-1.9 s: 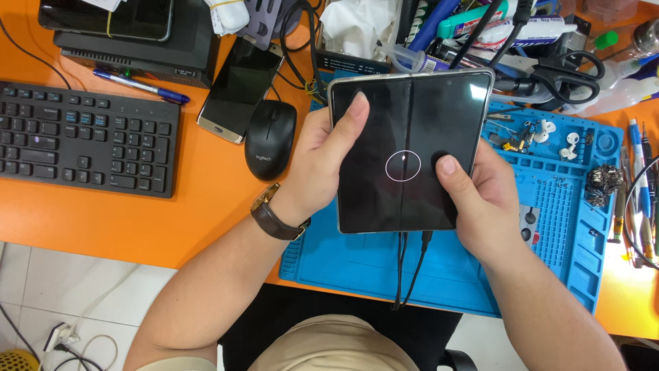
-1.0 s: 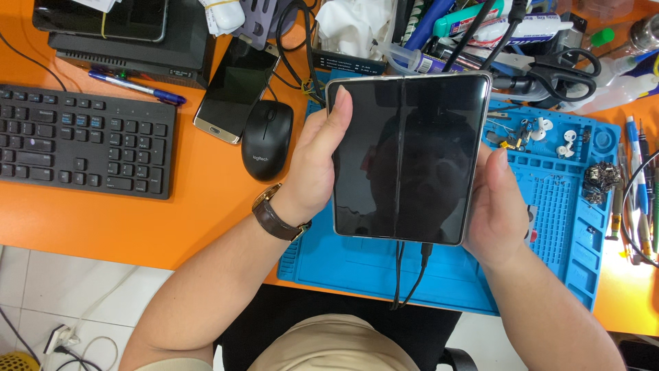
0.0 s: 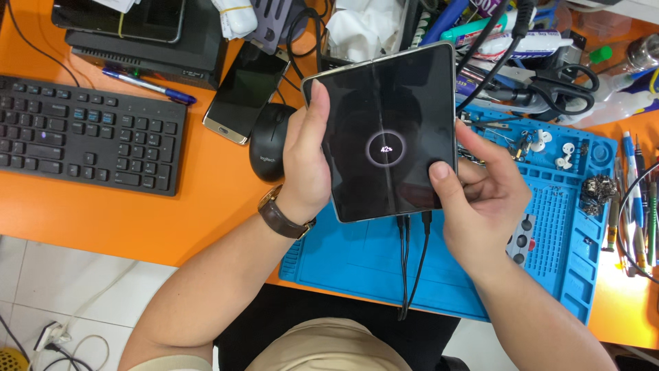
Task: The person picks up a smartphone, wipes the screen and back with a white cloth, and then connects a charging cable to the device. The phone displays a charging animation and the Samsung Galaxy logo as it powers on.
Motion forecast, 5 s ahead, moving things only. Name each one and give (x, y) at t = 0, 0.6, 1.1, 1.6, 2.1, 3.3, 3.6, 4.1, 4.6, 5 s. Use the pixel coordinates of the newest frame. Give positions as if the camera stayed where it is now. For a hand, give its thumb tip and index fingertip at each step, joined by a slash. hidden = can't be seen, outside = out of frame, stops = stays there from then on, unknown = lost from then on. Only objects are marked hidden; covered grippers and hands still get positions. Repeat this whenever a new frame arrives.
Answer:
left hand: (320, 92)/(322, 142) (300, 106)/(318, 80) (300, 111)/(304, 82) (299, 111)/(306, 80) (300, 114)/(301, 84) (292, 101)/(320, 74) (292, 97)/(332, 74) (300, 115)/(311, 85) (294, 106)/(307, 80) (298, 109)/(300, 84)

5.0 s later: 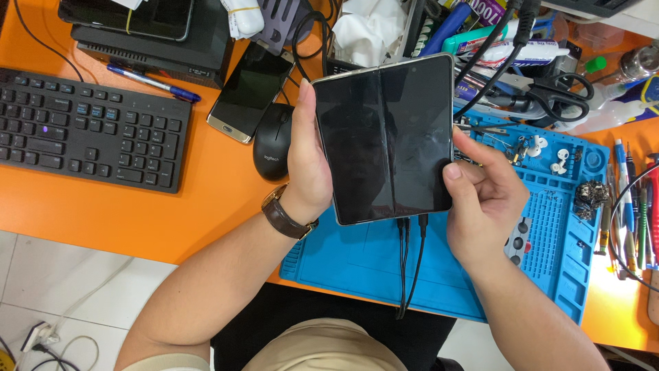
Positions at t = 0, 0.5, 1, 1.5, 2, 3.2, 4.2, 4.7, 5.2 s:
Samsung foldable smartphone: (385, 140) (387, 141) (387, 141) (386, 141) (385, 140) (385, 140) (387, 139) (402, 147) (423, 145)
left hand: (304, 110)/(305, 86) (306, 113)/(307, 87) (315, 123)/(308, 90) (305, 111)/(307, 87) (304, 108)/(308, 84) (302, 107)/(306, 84) (304, 98)/(323, 81) (322, 95)/(372, 89) (391, 151)/(401, 102)
right hand: (453, 172)/(460, 141) (454, 172)/(461, 143) (455, 173)/(461, 144) (454, 174)/(460, 143) (451, 173)/(456, 143) (450, 175)/(456, 143) (456, 177)/(463, 136) (434, 171)/(431, 143) (451, 177)/(464, 144)

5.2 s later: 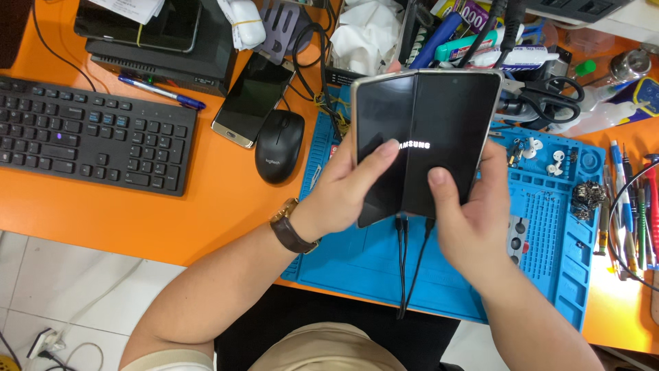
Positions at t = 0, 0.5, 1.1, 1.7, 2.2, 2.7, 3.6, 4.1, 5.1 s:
Samsung foldable smartphone: (417, 145) (409, 143) (411, 141) (399, 144) (403, 143) (404, 148) (435, 157) (422, 151) (426, 162)
left hand: (386, 151)/(395, 104) (366, 133)/(376, 80) (352, 129)/(376, 102) (376, 140)/(367, 81) (341, 132)/(375, 101) (349, 134)/(379, 113) (376, 158)/(410, 139) (390, 159)/(405, 115) (361, 158)/(392, 138)
right hand: (445, 176)/(457, 144) (450, 183)/(440, 145) (465, 171)/(447, 136) (419, 190)/(427, 144) (467, 176)/(444, 131) (444, 180)/(440, 140) (456, 199)/(453, 149) (427, 177)/(430, 154) (477, 187)/(445, 165)

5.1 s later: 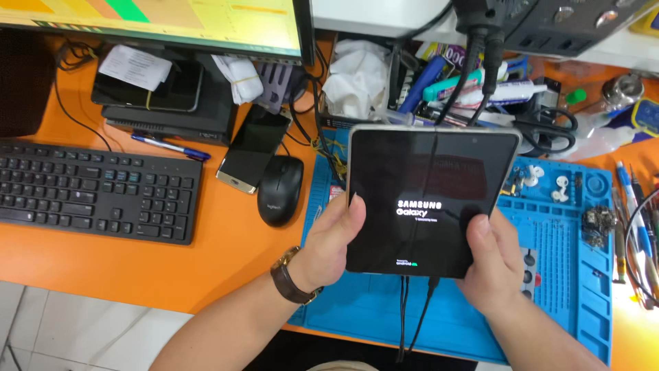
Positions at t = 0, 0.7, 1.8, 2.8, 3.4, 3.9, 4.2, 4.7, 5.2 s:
Samsung foldable smartphone: (425, 201) (406, 204) (405, 193) (407, 186) (412, 188) (412, 195) (399, 203) (407, 188) (476, 238)
left hand: (359, 203)/(390, 177) (361, 204)/(382, 173) (343, 183)/(377, 175) (377, 209)/(378, 157) (348, 199)/(374, 186) (350, 186)/(383, 184) (336, 185)/(371, 170) (352, 182)/(381, 180) (385, 257)/(426, 185)
right hand: (479, 224)/(446, 200) (454, 220)/(420, 205) (447, 211)/(428, 195) (424, 229)/(412, 207) (464, 216)/(436, 214) (537, 201)/(462, 208) (488, 200)/(486, 193) (480, 201)/(463, 194) (467, 204)/(441, 207)

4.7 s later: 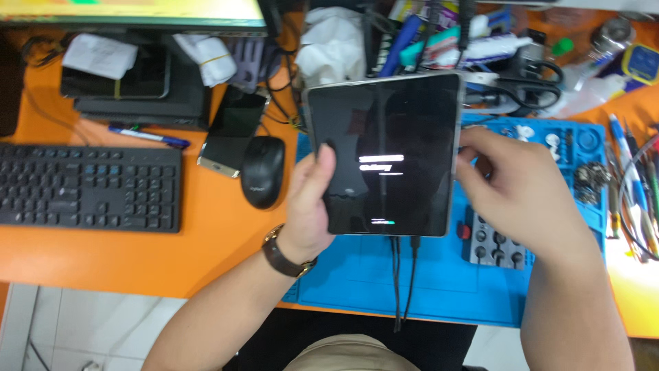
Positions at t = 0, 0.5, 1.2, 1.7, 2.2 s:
Samsung foldable smartphone: (386, 157) (455, 201) (474, 217) (467, 270) (385, 238)
left hand: (327, 154)/(358, 150) (351, 224)/(393, 147) (413, 205)/(411, 178) (275, 259)/(334, 248) (230, 301)/(217, 277)
right hand: (462, 164)/(445, 159) (444, 166)/(418, 172) (430, 198)/(411, 250) (513, 242)/(504, 236) (415, 228)/(422, 217)

